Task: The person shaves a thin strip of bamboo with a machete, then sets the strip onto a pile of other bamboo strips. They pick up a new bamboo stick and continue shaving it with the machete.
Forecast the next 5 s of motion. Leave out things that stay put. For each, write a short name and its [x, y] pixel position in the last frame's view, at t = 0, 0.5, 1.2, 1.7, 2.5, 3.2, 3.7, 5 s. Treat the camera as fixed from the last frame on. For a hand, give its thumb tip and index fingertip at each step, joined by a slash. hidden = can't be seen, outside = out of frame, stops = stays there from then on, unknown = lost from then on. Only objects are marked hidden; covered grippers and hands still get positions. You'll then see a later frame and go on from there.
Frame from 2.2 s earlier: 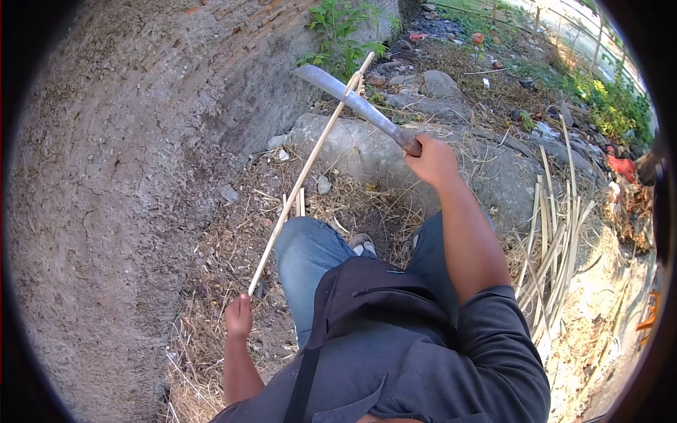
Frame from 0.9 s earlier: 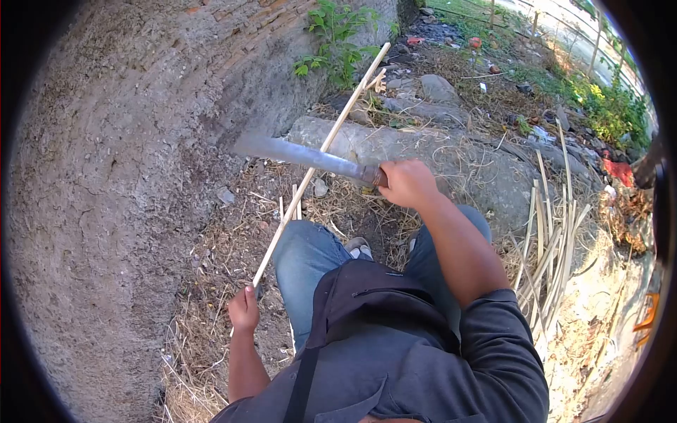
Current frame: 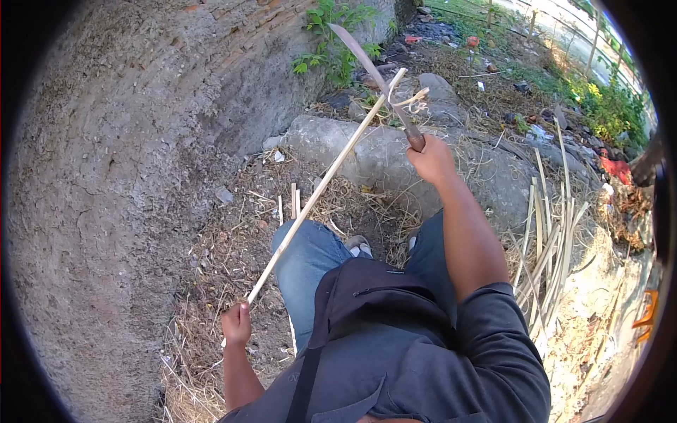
machete: [383, 85] [320, 157] [406, 93] [310, 169] [458, 79] [302, 201] [302, 207] [302, 218]
thin bamboo strip: [317, 192] [316, 179] [312, 196] [313, 163] [322, 200] [320, 182] [321, 188] [319, 188]
left hand: [244, 303]/[246, 310] [244, 292]/[245, 305] [241, 305]/[241, 316] [249, 289]/[253, 301] [252, 295]/[250, 305] [265, 295]/[272, 308] stops
right hand: [409, 150]/[417, 147] [393, 174]/[395, 163] [405, 150]/[407, 153] [385, 181]/[388, 169] [443, 134]/[446, 140] [370, 202]/[371, 195] [368, 208]/[370, 201] [371, 201]/[372, 193]

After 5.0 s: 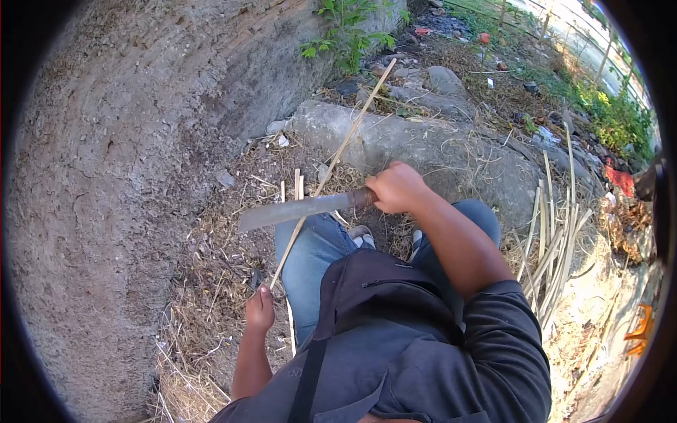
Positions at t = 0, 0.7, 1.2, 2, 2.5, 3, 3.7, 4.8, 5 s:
machete: [309, 206] [308, 187] [411, 78] [358, 96] [310, 156] [372, 90] [320, 140] [314, 148] [299, 183]
thin bamboo strip: [327, 176] [333, 170] [295, 166] [345, 136] [357, 119] [353, 125] [352, 123] [347, 120] [355, 120]
left hand: [263, 285]/[270, 298] [258, 283]/[263, 296] [243, 293]/[252, 309] [284, 245]/[290, 265] [296, 232]/[299, 250] [295, 234]/[298, 253] [301, 231]/[307, 251] [289, 242]/[292, 259] [292, 239]/[296, 257]
right hand: [382, 192]/[383, 184] [383, 187]/[384, 176] [417, 141]/[423, 146] [408, 152]/[413, 147] [388, 179]/[390, 171] [411, 145]/[415, 141] [390, 174]/[394, 166] [388, 176]/[391, 169] [381, 184]/[381, 175]

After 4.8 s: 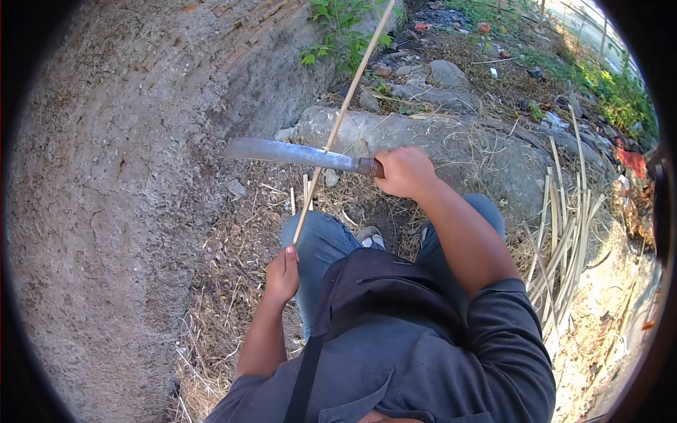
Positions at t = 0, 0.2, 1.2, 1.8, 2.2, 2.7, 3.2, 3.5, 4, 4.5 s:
machete: [307, 155] [295, 190] [310, 153] [305, 165] [376, 72] [303, 162] [292, 187] [326, 116] [295, 174] [331, 116]
thin bamboo strip: [337, 125] [345, 125] [343, 135] [333, 131] [326, 148] [331, 139] [339, 134] [329, 142] [331, 124] [342, 130]
left hand: [290, 246]/[295, 262] [292, 243]/[298, 260] [289, 254]/[292, 265] [285, 259]/[291, 275] [262, 279]/[264, 286] [274, 262]/[274, 274] [278, 256]/[287, 271] [275, 263]/[282, 278] [296, 239]/[296, 251] [302, 239]/[299, 252]
right hand: [381, 177]/[384, 169] [374, 185]/[374, 176] [384, 178]/[385, 171] [381, 182]/[381, 171] [413, 138]/[418, 131] [379, 177]/[382, 169] [371, 189]/[370, 178] [389, 161]/[393, 154] [375, 184]/[375, 175] [391, 159]/[396, 151]

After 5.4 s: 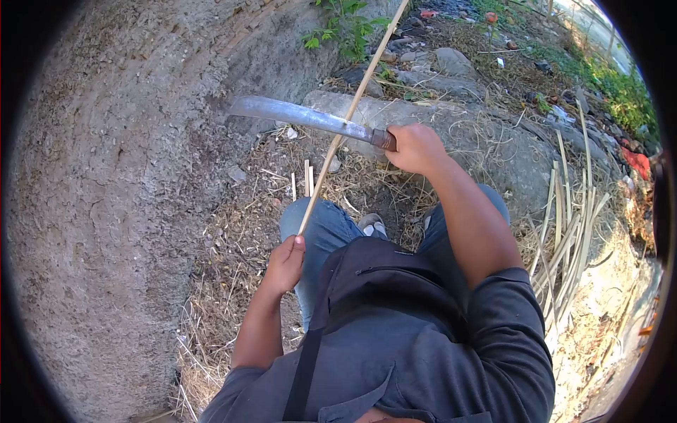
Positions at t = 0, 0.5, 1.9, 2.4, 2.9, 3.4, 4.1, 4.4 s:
machete: [315, 118] [317, 118] [315, 142] [336, 119] [311, 141] [352, 102] [343, 115] [319, 116]
thin bamboo strip: [348, 117] [340, 122] [340, 133] [342, 141] [334, 136] [333, 150] [328, 153] [321, 165]
left hand: [300, 237]/[301, 253] [294, 244]/[296, 260] [293, 252]/[297, 267] [285, 252]/[287, 269] [289, 255]/[294, 269] [272, 264]/[275, 281] [267, 273]/[270, 290] [283, 282]/[283, 291]
right hand: [389, 152]/[393, 144] [390, 151]/[394, 143] [385, 167]/[388, 160] [397, 150]/[400, 144] [376, 174]/[379, 169] [406, 140]/[410, 135] [404, 141]/[408, 136] [396, 146]/[401, 140]

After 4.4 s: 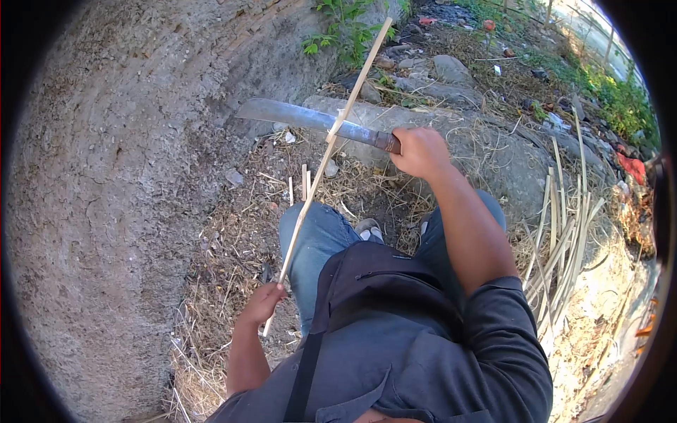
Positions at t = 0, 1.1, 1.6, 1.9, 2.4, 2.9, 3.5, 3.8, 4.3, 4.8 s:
machete: [320, 121] [336, 122] [308, 169] [345, 118] [397, 76] [357, 62] [331, 109] [299, 174] [296, 187] [296, 177]
thin bamboo strip: [320, 169] [344, 152] [341, 147] [328, 158] [305, 163] [301, 145] [321, 147] [334, 150] stops
left hand: [282, 284]/[281, 294] [297, 239]/[295, 250] [295, 239]/[297, 252] [283, 249]/[284, 260] [259, 267]/[260, 276] [264, 257]/[264, 264] [281, 246]/[275, 249] [290, 247]/[283, 248] [290, 250]/[286, 255] [291, 251]/[290, 258]
right hand: [396, 152]/[400, 145] [401, 157]/[401, 151] [382, 175]/[383, 166] [400, 153]/[404, 148] [420, 133]/[425, 129] [399, 135]/[406, 127] [392, 155]/[396, 149] [373, 178]/[374, 168] [371, 185]/[372, 176] [371, 183]/[373, 175]

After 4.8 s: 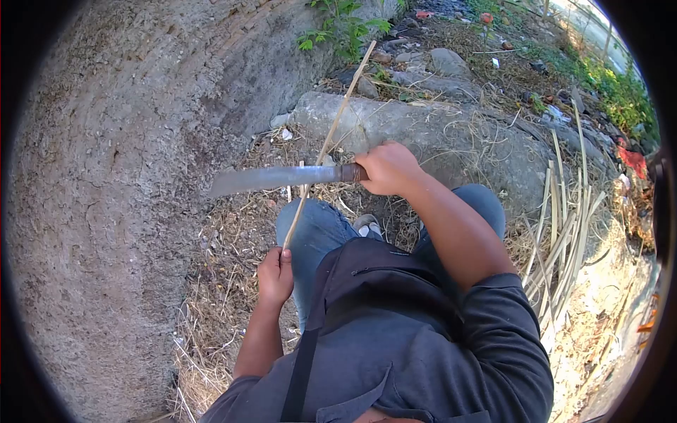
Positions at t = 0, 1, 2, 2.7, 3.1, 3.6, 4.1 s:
machete: [290, 176] [341, 94] [315, 103] [350, 39] [332, 53] [330, 61] [317, 78]
thin bamboo strip: [325, 147] [312, 175] [319, 166] [134, 126] [205, 96] [213, 90] [208, 112]
left hand: [287, 249]/[286, 256] [264, 272]/[263, 277] [270, 268]/[277, 280] [157, 141]/[174, 136] [268, 126]/[284, 120] [285, 125]/[300, 115] [231, 151]/[173, 159]
right hand: [366, 180]/[367, 171] [398, 142]/[402, 136] [386, 146]/[392, 138] [387, 129]/[398, 125] [356, 149]/[361, 139] [355, 157]/[366, 149] [361, 162]/[370, 102]

